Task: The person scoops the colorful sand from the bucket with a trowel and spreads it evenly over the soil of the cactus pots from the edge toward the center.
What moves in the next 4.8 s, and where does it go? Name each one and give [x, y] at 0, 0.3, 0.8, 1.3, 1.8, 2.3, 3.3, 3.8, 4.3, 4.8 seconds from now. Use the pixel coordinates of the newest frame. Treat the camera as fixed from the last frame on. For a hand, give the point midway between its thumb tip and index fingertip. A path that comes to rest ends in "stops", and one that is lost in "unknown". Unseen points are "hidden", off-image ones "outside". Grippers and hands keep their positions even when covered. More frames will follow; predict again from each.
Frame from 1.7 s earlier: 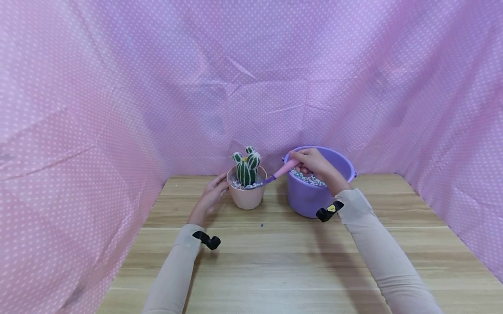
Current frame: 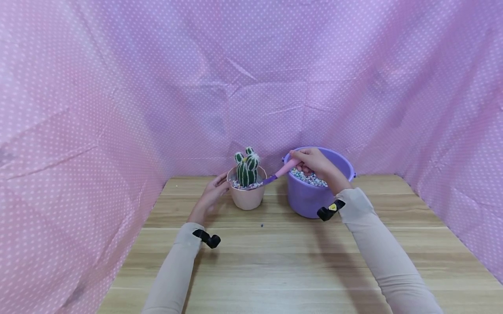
purple trowel with pink handle: [275, 176] [276, 175] [275, 175] [273, 176] [274, 175] [276, 173] [281, 168] [313, 147] [335, 157] [342, 159]
left hand: [227, 178] [227, 178] [227, 178] [226, 177] [226, 177] [225, 176] [226, 177] [226, 177] [223, 161] [296, 163]
right hand: [289, 158] [290, 159] [291, 159] [289, 160] [290, 159] [290, 156] [297, 150] [335, 129] [352, 140] [352, 142]

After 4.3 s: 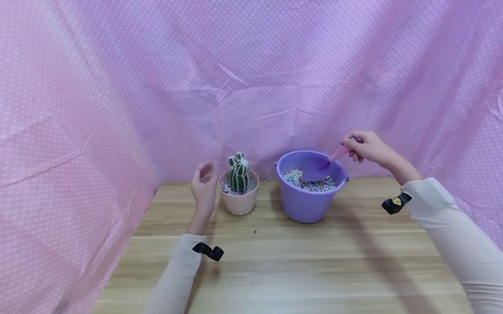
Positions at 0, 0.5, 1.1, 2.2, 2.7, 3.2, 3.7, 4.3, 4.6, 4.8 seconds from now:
purple trowel with pink handle: [328, 161] [335, 163] [336, 162] [327, 173] stops
left hand: [214, 167] [289, 168] [290, 173] [290, 174] unknown
right hand: [344, 144] [344, 146] [341, 143] [338, 159] stops

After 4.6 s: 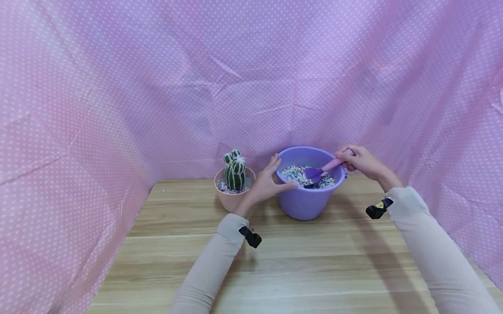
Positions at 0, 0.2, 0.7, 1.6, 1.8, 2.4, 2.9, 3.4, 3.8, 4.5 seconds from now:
purple trowel with pink handle: [321, 170] [321, 170] [321, 166] [326, 157] [327, 154] [321, 154] [298, 160] [280, 164] [274, 167] [270, 169]
left hand: [287, 171] [287, 171] [287, 171] [287, 171] [287, 171] [281, 169] [237, 163] [218, 174] [221, 182] [221, 181]
right hand: [338, 157] [338, 157] [343, 159] [349, 145] [350, 142] [344, 141] [319, 146] [299, 150] [292, 152] [288, 153]

